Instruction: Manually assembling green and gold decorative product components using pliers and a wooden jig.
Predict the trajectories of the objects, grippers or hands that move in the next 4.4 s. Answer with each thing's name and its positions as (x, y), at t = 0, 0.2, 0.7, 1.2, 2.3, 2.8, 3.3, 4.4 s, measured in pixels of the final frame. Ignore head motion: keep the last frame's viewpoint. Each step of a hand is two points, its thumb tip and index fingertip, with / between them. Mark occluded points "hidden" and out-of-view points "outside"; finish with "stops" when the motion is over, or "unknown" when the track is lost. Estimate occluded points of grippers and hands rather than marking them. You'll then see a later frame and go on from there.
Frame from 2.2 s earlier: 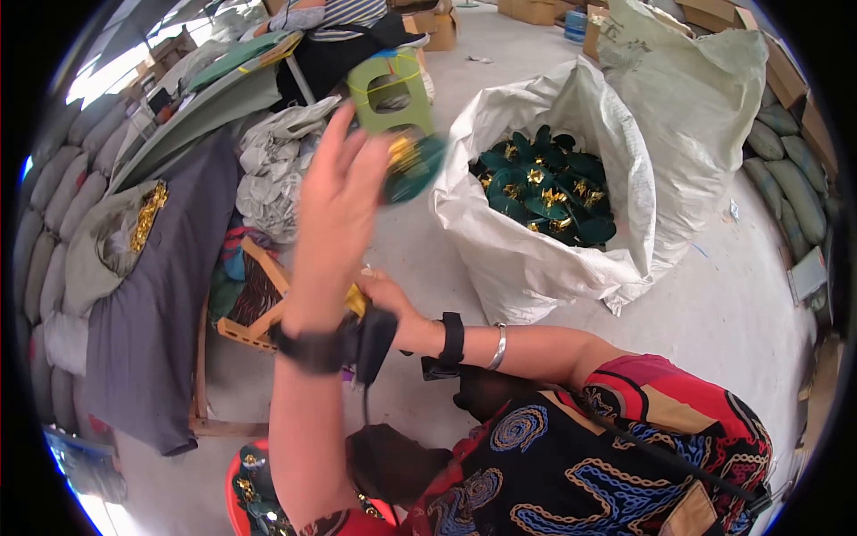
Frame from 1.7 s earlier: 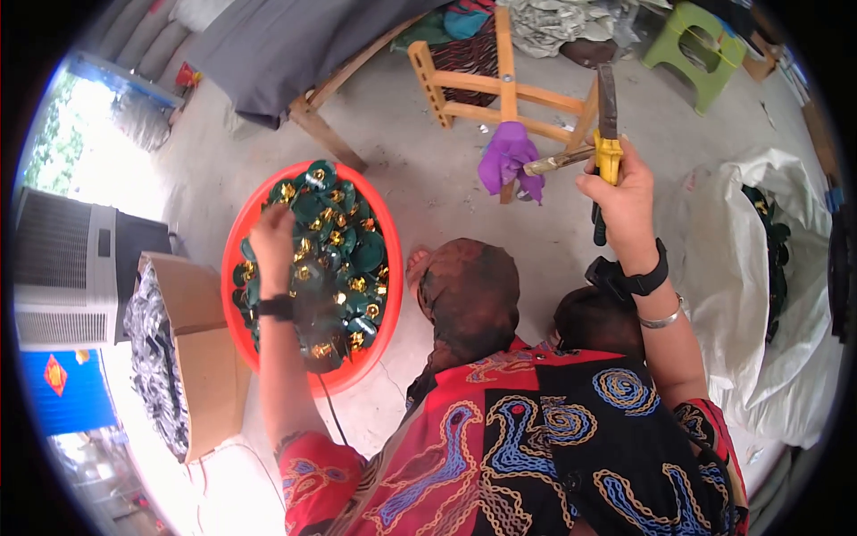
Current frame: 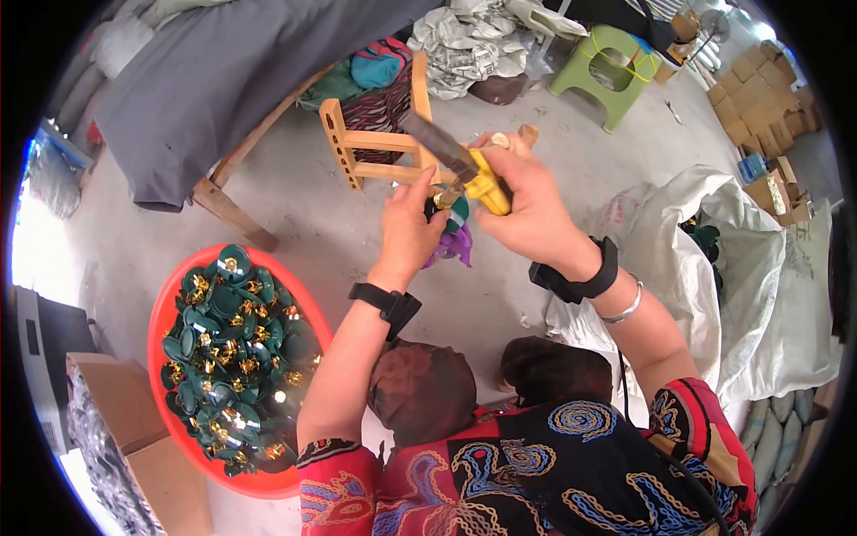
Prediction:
yellow-handled pliers: (478, 178) (455, 188) (512, 161) (538, 161) (555, 215) (551, 167) (463, 181) (489, 151)
short wooden rod: (462, 180) (473, 154) (451, 173) hidden (504, 242) (499, 167) (473, 149) (456, 173)
green disc with gold fitting: (449, 209) (451, 218) (451, 212) (406, 201) hidden hidden hidden hidden
green disc with gold fitting: hidden hidden hidden hidden hidden (427, 207) (443, 205) (446, 214)
left hand: (443, 216)/(433, 169) (449, 214)/(447, 191) (451, 208)/(444, 197) (421, 203)/(414, 185) (214, 400)/(208, 393) (411, 195)/(418, 196) (427, 194)/(422, 181) (439, 199)/(440, 186)
right hand: (489, 203)/(475, 165) (476, 207)/(460, 168) (543, 186)/(530, 145) (524, 194)/(537, 166) (531, 246)/(529, 208) (517, 203)/(523, 140) (469, 208)/(458, 168) (481, 190)/(483, 143)

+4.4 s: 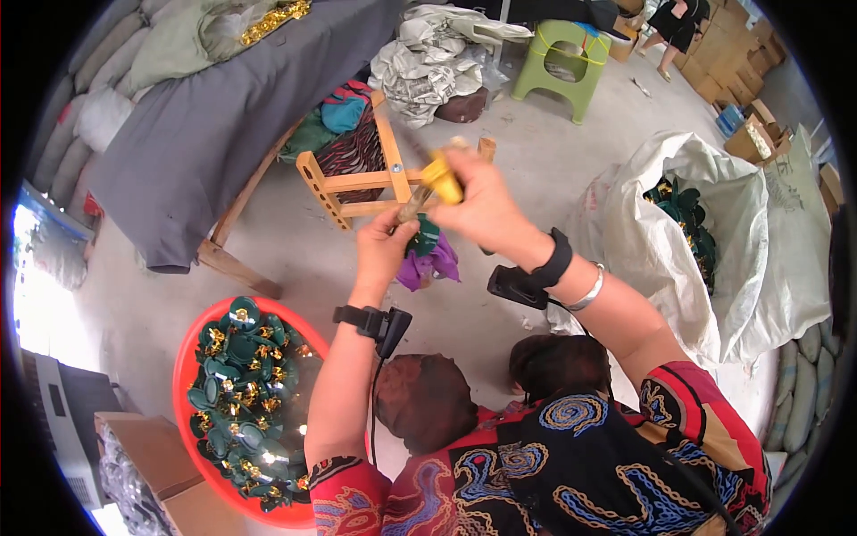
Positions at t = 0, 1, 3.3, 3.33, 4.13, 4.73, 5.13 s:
yellow-handled pliers: (437, 173) (519, 217) (486, 235) (486, 234) (457, 170) (415, 208) (546, 43)
short wooden rod: (418, 198) (485, 236) (456, 265) (456, 265) (429, 183) (428, 173) (425, 188)
green disc with gold fitting: (420, 236) (414, 372) hidden hidden hidden hidden hidden
left hand: (411, 224)/(410, 212) (408, 375)/(407, 362) (286, 452)/(267, 443) (287, 453)/(268, 443) (427, 249)/(432, 231) (426, 233)/(420, 214) (433, 218)/(421, 217)
right hand: (437, 209)/(430, 167) (501, 249)/(501, 220) (477, 261)/(470, 235) (478, 262)/(470, 236) (454, 208)/(442, 162) (426, 224)/(420, 195) (507, 106)/(491, 54)

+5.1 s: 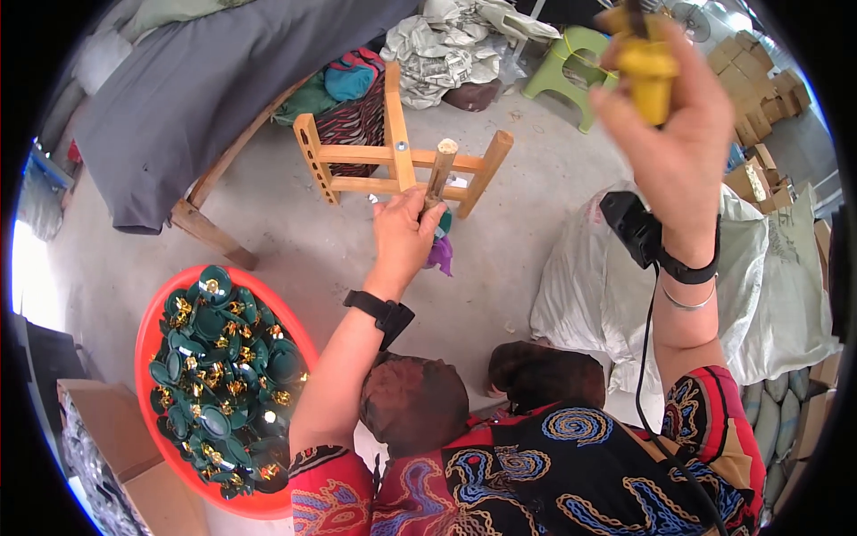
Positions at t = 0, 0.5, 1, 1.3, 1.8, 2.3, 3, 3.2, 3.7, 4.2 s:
yellow-handled pliers: (645, 60) (435, 205) (513, 209) (546, 212) (526, 222) (548, 188) (441, 199) (435, 210) (523, 162) (563, 169)
short wooden rod: (439, 174) (438, 163) (478, 207) (500, 232) (487, 243) (503, 189) (458, 158) (449, 166) (434, 181) (525, 178)
green disc with gold fitting: (441, 221) (549, 188) (688, 156) hidden hidden hidden hidden hidden hidden hidden
green disc with gold fitting: hidden hidden hidden hidden hidden (322, 279) (418, 221) (434, 236) (436, 219) (414, 214)
left hand: (443, 208)/(429, 205) (439, 215)/(430, 205) (704, 184)/(684, 136) (434, 252)/(412, 201) (227, 425)/(216, 416) (295, 283)/(302, 270) (412, 211)/(405, 198) (433, 221)/(431, 204) (437, 213)/(426, 206) (420, 205)/(413, 189)
right hand: (584, 110)/(583, 50) (451, 223)/(443, 189) (534, 230)/(538, 210) (525, 241)/(526, 207) (512, 254)/(508, 217) (516, 226)/(519, 172) (450, 223)/(441, 187) (451, 227)/(442, 195) (527, 201)/(522, 160) (536, 192)/(546, 173)

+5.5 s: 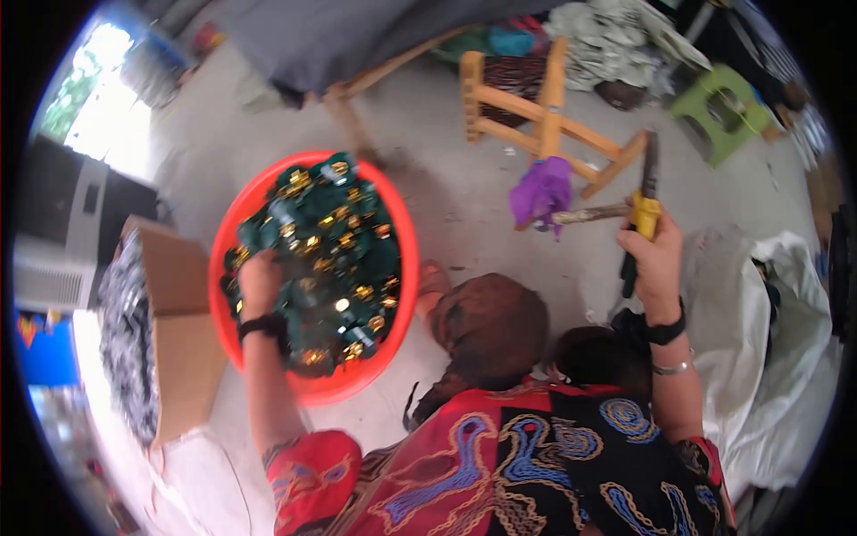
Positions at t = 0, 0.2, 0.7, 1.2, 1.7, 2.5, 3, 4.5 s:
yellow-handled pliers: (645, 212) (654, 200) (672, 174) (600, 156) (755, 130) (677, 180) (660, 212) (648, 156)
short wooden rod: (593, 214) (605, 200) (630, 152) (617, 134) (586, 144) (652, 186) (628, 210) (618, 143)
green disc with gold fitting: hidden (341, 189) (559, 175) (561, 170) (572, 177) (623, 144) hidden hidden
left hand: (273, 264)/(274, 255) (334, 204)/(338, 187) (541, 191)/(556, 183) (559, 179)/(560, 167) (573, 171)/(563, 166) (636, 139)/(629, 129) (619, 208)/(632, 171) (541, 185)/(545, 178)
right hand: (620, 232)/(627, 198) (630, 221)/(638, 188) (646, 188)/(659, 150) (607, 179)/(604, 141) (702, 140)/(711, 106) (651, 193)/(665, 179) (638, 227)/(648, 198) (626, 176)/(634, 140)

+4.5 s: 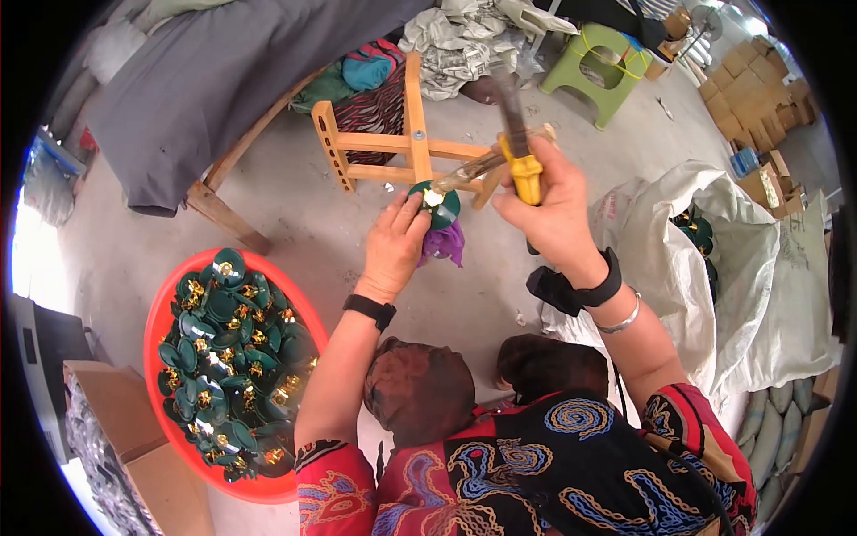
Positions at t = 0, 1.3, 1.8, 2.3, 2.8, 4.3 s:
yellow-handled pliers: (522, 165) (460, 193) (549, 203) (572, 210) (539, 216) (542, 221)
short wooden rod: (485, 163) (459, 154) (514, 217) (520, 222) (493, 237) (515, 224)
green disc with gold fitting: (434, 204) (441, 224) (650, 164) hidden hidden hidden
left hand: (421, 224)/(423, 216) (443, 205)/(435, 198) (656, 160)/(642, 118) (294, 202)/(282, 175) (268, 366)/(253, 357) (428, 214)/(430, 192)
right hand: (503, 196)/(503, 153) (481, 200)/(467, 159) (530, 212)/(542, 194) (537, 236)/(541, 207) (517, 245)/(518, 215) (522, 241)/(534, 210)

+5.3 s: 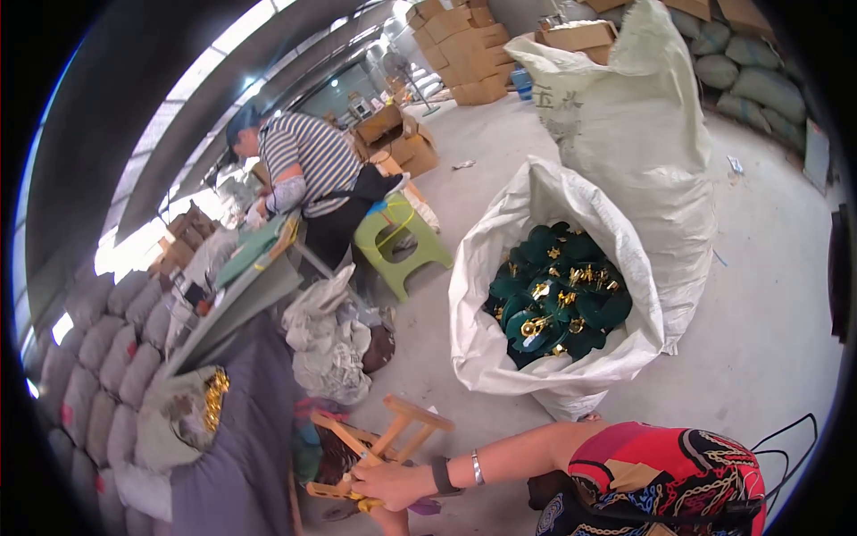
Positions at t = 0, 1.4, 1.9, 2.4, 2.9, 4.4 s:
yellow-handled pliers: (363, 502) (362, 507) (363, 466) (358, 444) (386, 424) (407, 485)
left hand: (398, 471)/(376, 460) (395, 476)/(381, 468) (396, 475)/(393, 482) (402, 474)/(400, 480) (391, 479)/(381, 475) unknown
right hand: (380, 499)/(359, 490) (381, 504)/(359, 499) (374, 456)/(356, 450) (380, 456)/(362, 448) (397, 456)/(387, 437) (421, 500)/(411, 486)

